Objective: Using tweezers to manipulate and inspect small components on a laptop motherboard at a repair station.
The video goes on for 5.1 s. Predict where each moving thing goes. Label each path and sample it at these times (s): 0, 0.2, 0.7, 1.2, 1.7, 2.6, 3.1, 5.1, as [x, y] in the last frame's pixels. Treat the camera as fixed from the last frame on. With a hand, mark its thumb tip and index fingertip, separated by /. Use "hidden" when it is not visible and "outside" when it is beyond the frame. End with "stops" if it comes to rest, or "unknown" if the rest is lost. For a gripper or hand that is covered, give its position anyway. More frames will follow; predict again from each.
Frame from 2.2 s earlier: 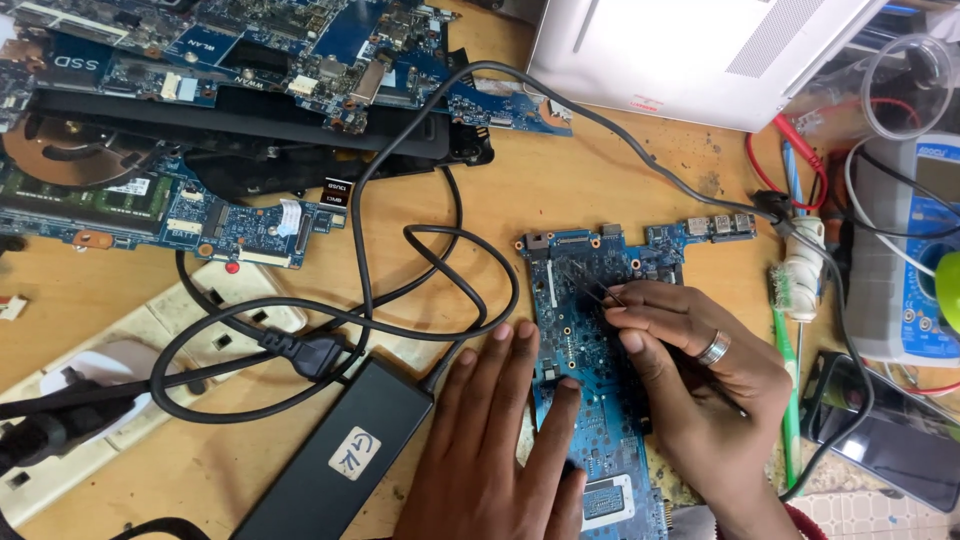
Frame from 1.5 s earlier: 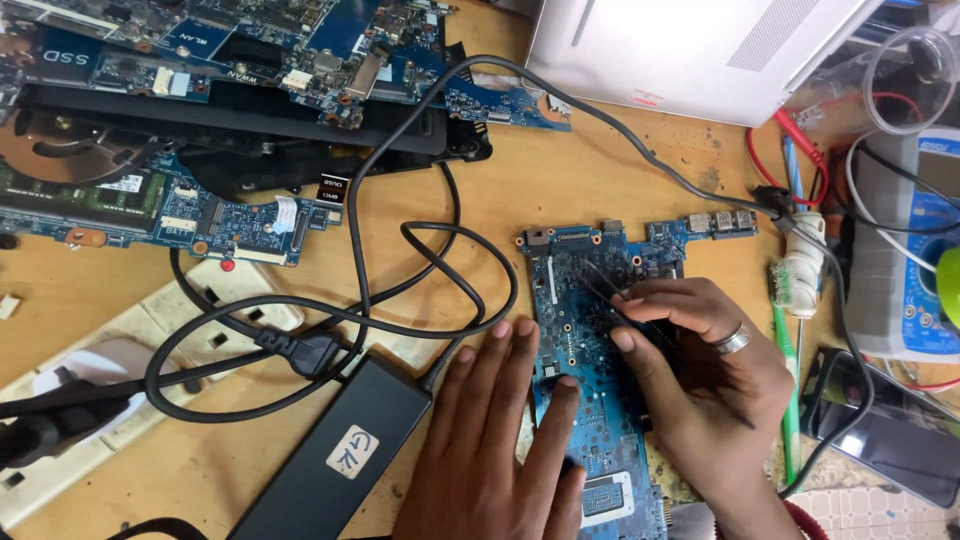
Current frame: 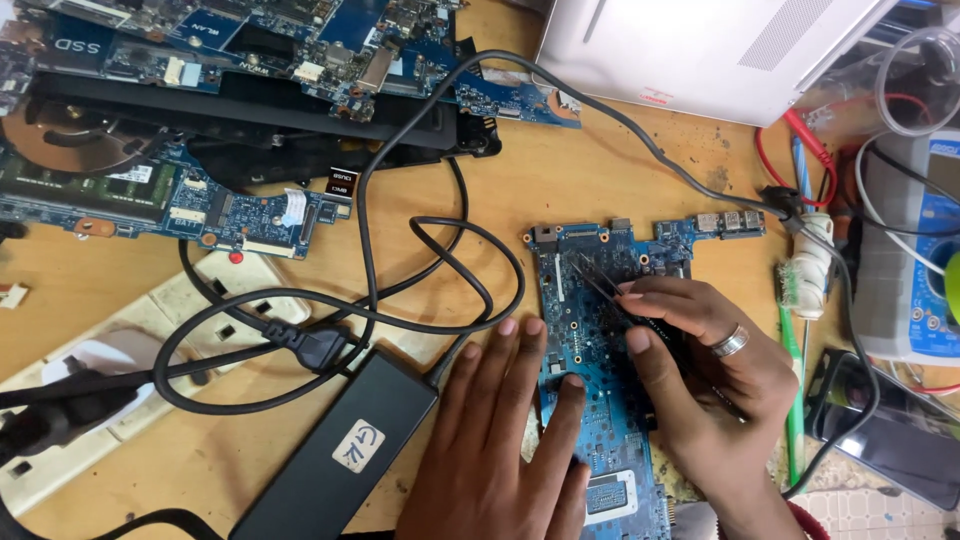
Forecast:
black metal tweezers: [660, 339] [662, 339] [672, 333] [669, 337] [671, 336] [658, 327] [664, 334] [725, 321]
right hand: [634, 323]/[628, 305] [636, 323]/[630, 309] [645, 318]/[639, 302] [641, 319]/[634, 309] [642, 321]/[636, 307] [636, 316]/[631, 301] [636, 317]/[625, 304] [716, 313]/[718, 304]

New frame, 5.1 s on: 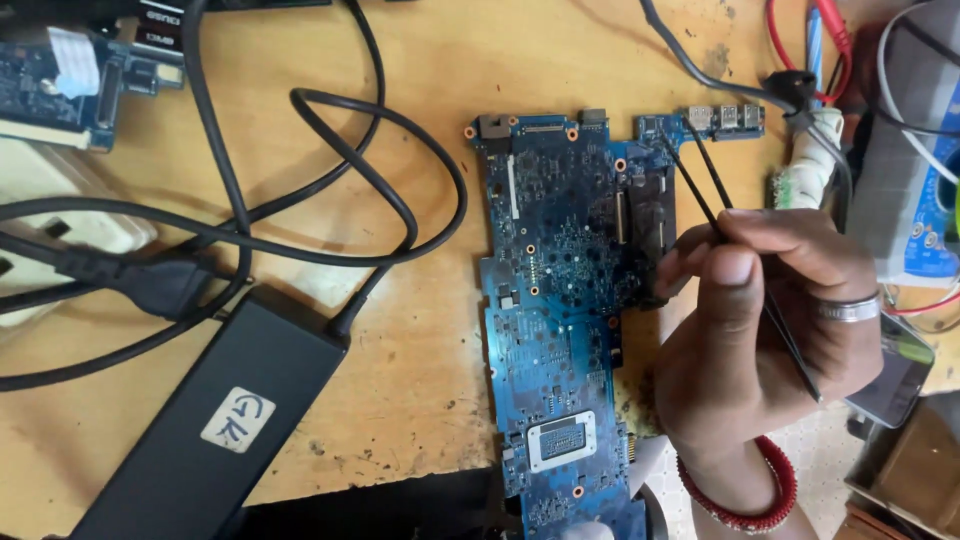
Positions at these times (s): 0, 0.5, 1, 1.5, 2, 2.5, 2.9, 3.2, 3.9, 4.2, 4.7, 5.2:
black metal tweezers: [741, 258] [699, 237] [681, 264] [697, 258] [724, 256] [711, 259] [701, 258] [691, 261] [695, 281] [689, 276] [660, 268] [669, 283]
right hand: [733, 248]/[732, 236] [675, 234]/[690, 213] [650, 253]/[665, 220] [662, 248]/[673, 224] [679, 245]/[691, 223] [669, 240]/[712, 239] [661, 234]/[707, 237] [667, 248]/[703, 242] [643, 251]/[639, 247] [649, 252]/[639, 244] [622, 254]/[625, 241] [643, 251]/[638, 250]

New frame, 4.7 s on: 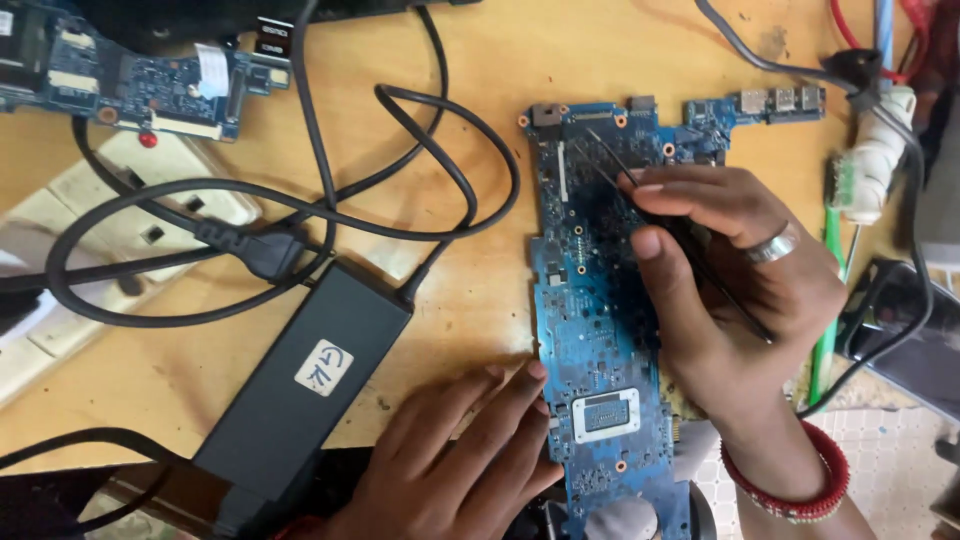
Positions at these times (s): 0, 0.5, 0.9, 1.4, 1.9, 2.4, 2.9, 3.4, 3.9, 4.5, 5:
right hand: [640, 224]/[643, 212] [661, 222]/[657, 221] [655, 217]/[653, 210] [663, 209]/[658, 214] [653, 212]/[650, 220] [656, 213]/[652, 221] [658, 211]/[655, 219] [658, 211]/[651, 219] [650, 213]/[644, 224] stops

